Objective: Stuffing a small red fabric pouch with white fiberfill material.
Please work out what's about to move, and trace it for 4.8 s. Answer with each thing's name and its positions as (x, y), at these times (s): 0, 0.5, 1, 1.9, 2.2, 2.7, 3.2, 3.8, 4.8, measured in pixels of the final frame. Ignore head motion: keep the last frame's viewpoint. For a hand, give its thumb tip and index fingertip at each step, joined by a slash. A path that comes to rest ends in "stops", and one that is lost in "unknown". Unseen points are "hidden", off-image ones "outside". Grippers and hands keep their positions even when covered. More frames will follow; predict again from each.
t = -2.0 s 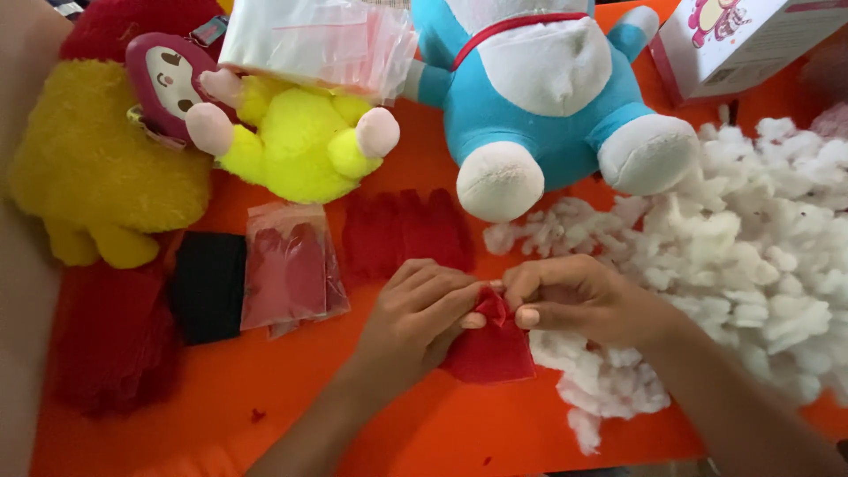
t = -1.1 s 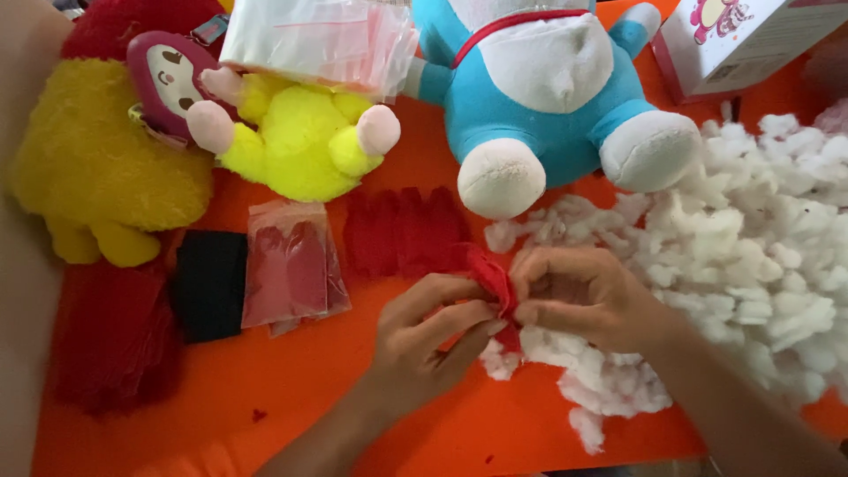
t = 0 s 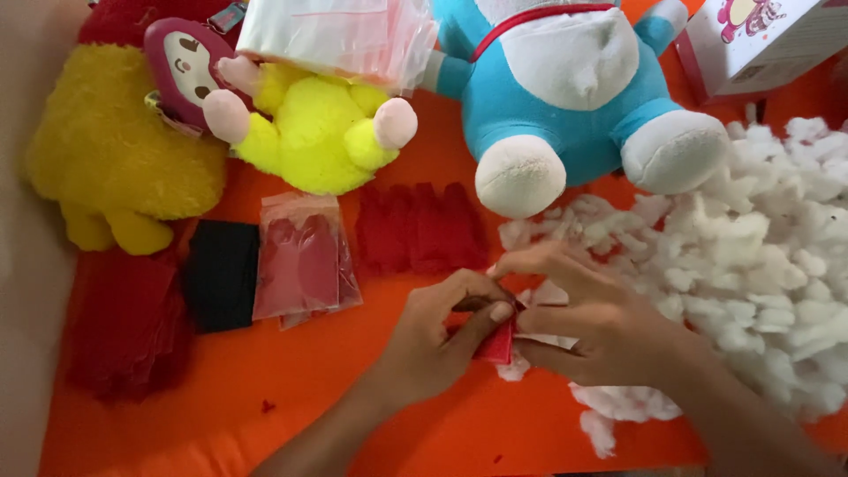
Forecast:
small red fabric pouch: (493, 334) (521, 317) (520, 345) (511, 342) (509, 347) (488, 324) (487, 313) (489, 301) (524, 345)
small white fiberfill tuft: (514, 235) (514, 235) (514, 235) (514, 235) (514, 235) (514, 235) (514, 235) (524, 255) (520, 296)
left hand: (504, 305)/(507, 306) (493, 314)/(515, 289) (500, 338)/(521, 308) (491, 323)/(500, 307) (495, 326)/(508, 304) (508, 343)/(506, 297) (484, 305)/(480, 293) (481, 297)/(470, 279) (512, 335)/(522, 313)
right hand: (512, 345)/(519, 335) (512, 345)/(523, 326) (508, 389)/(492, 340) (510, 355)/(483, 339) (518, 361)/(521, 364) (520, 331)/(529, 341) (580, 272)/(567, 277) (527, 273)/(521, 260) (537, 319)/(527, 296)

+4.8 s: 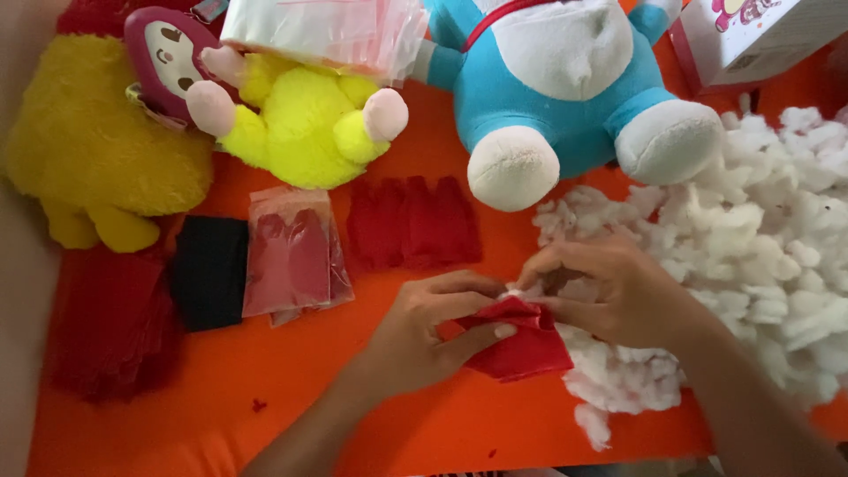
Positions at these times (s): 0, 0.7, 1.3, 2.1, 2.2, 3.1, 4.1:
small red fabric pouch: (518, 339) (511, 354) (503, 329) (498, 313) (498, 311) stops
small white fiberfill tuft: (514, 289) (531, 255) hidden hidden hidden hidden (525, 279)
left hand: (506, 329)/(516, 306) (515, 344)/(483, 346) (498, 315)/(507, 306) (489, 300)/(503, 281) (485, 300)/(502, 272) (486, 297)/(490, 274) (488, 303)/(489, 271)
right hand: (531, 312)/(521, 289) (548, 253)/(548, 252) (531, 314)/(513, 295) (534, 279)/(513, 264) (533, 279)/(513, 262) (528, 283)/(524, 259) (536, 291)/(528, 276)

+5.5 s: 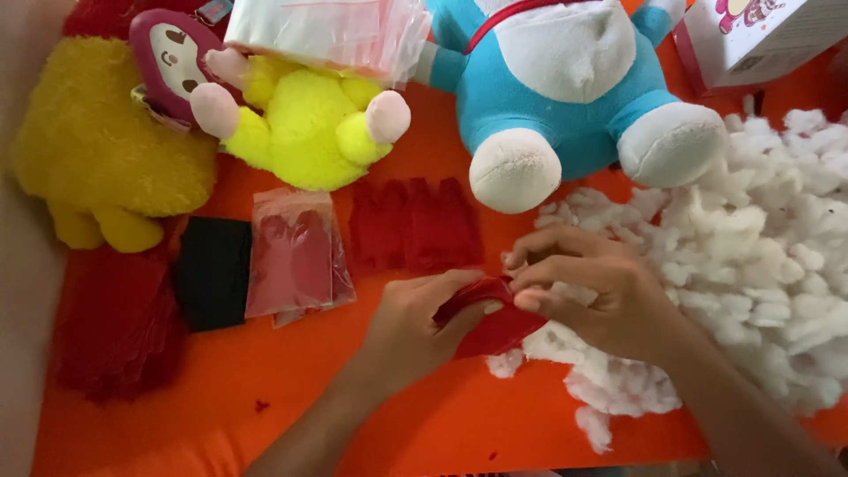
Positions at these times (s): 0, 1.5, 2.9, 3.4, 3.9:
small red fabric pouch: (493, 317) (497, 304) (519, 261) (512, 267) (513, 290)
left hand: (489, 304)/(492, 276) (483, 293)/(495, 275) (478, 296)/(471, 223) (491, 303)/(504, 267) (500, 319)/(517, 287)
right hand: (521, 300)/(513, 291) (520, 316)/(510, 292) (538, 277)/(532, 246) (522, 313)/(527, 283) (534, 319)/(503, 291)

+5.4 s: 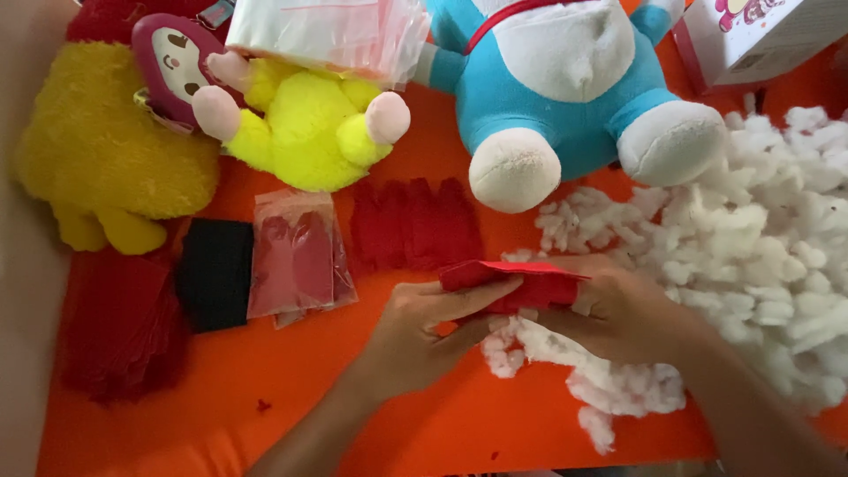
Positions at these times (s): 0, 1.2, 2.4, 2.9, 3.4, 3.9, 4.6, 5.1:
small red fabric pouch: (513, 288) (514, 276) (511, 267) (510, 279) (510, 270) (521, 270) (511, 296) (512, 292)
left hand: (498, 323)/(517, 277) (478, 297)/(503, 260) (485, 305)/(496, 257) (495, 311)/(506, 263) (479, 296)/(485, 256) (477, 293)/(511, 263) (492, 318)/(520, 275) (486, 318)/(523, 271)
right hand: (529, 323)/(498, 274) (513, 318)/(510, 305) (505, 320)/(503, 292) (515, 318)/(518, 337) (516, 305)/(511, 305) (533, 287)/(526, 296) (507, 321)/(517, 333) (510, 323)/(529, 333)

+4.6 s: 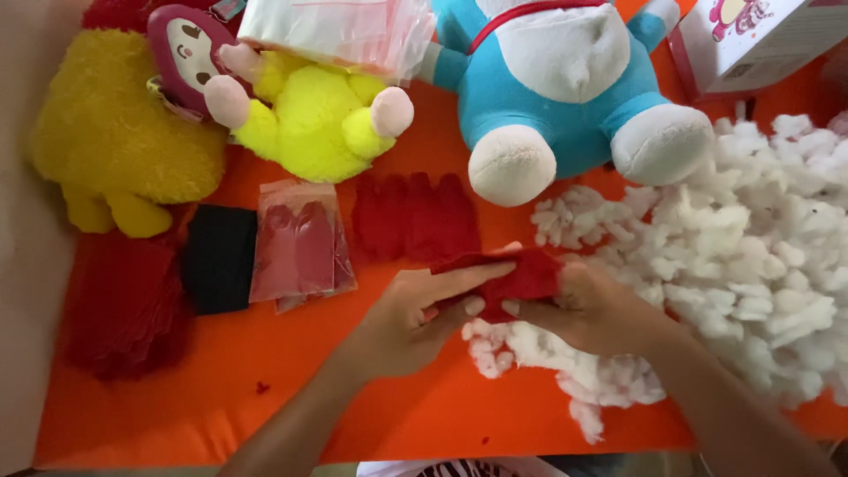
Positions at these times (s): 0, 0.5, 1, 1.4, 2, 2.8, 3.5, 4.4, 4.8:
small red fabric pouch: (504, 281) (505, 279) (511, 287) (507, 277) (491, 280) (474, 255) (476, 277) (480, 269) (474, 282)
left hand: (485, 299)/(512, 260) (480, 299)/(516, 257) (478, 311)/(519, 257) (492, 305)/(523, 246) (488, 303)/(478, 206) (466, 286)/(455, 221) (467, 285)/(449, 270) (470, 278)/(469, 260) (483, 294)/(466, 240)
right hand: (500, 305)/(509, 317) (503, 310)/(521, 320) (519, 314)/(508, 315) (506, 313)/(528, 320) (513, 308)/(489, 293) (499, 305)/(481, 277) (533, 277)/(506, 266) (535, 290)/(507, 254) (534, 276)/(511, 255)

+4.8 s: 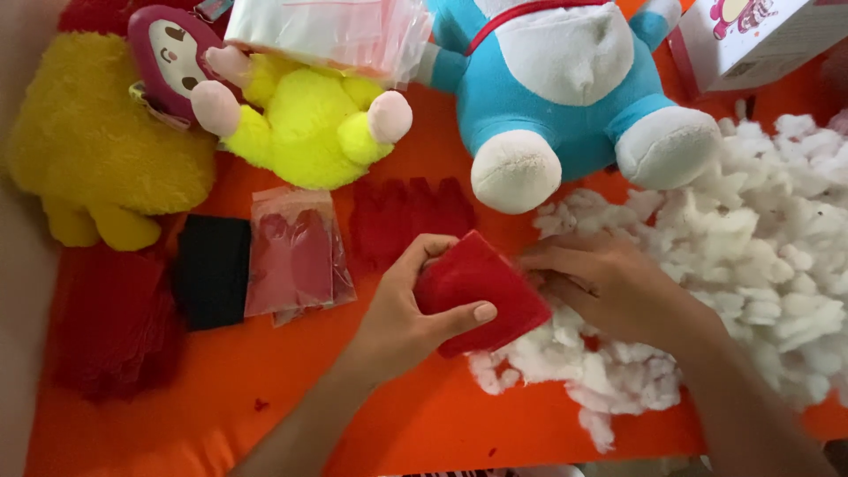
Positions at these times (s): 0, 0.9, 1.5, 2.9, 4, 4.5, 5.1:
small red fabric pouch: (481, 294) (481, 308) (484, 310) (475, 297) (510, 298) (518, 290) (516, 291)
left hand: (492, 308)/(471, 249) (483, 293)/(482, 274) (483, 296)/(487, 271) (483, 295)/(472, 247) (492, 309)/(505, 274) (483, 298)/(490, 262) (483, 298)/(488, 262)
right hand: (541, 284)/(517, 262) (543, 289)/(526, 285) (533, 285)/(528, 276) (515, 304)/(493, 293) (519, 315)/(504, 310) (525, 311)/(508, 290) (513, 309)/(495, 290)

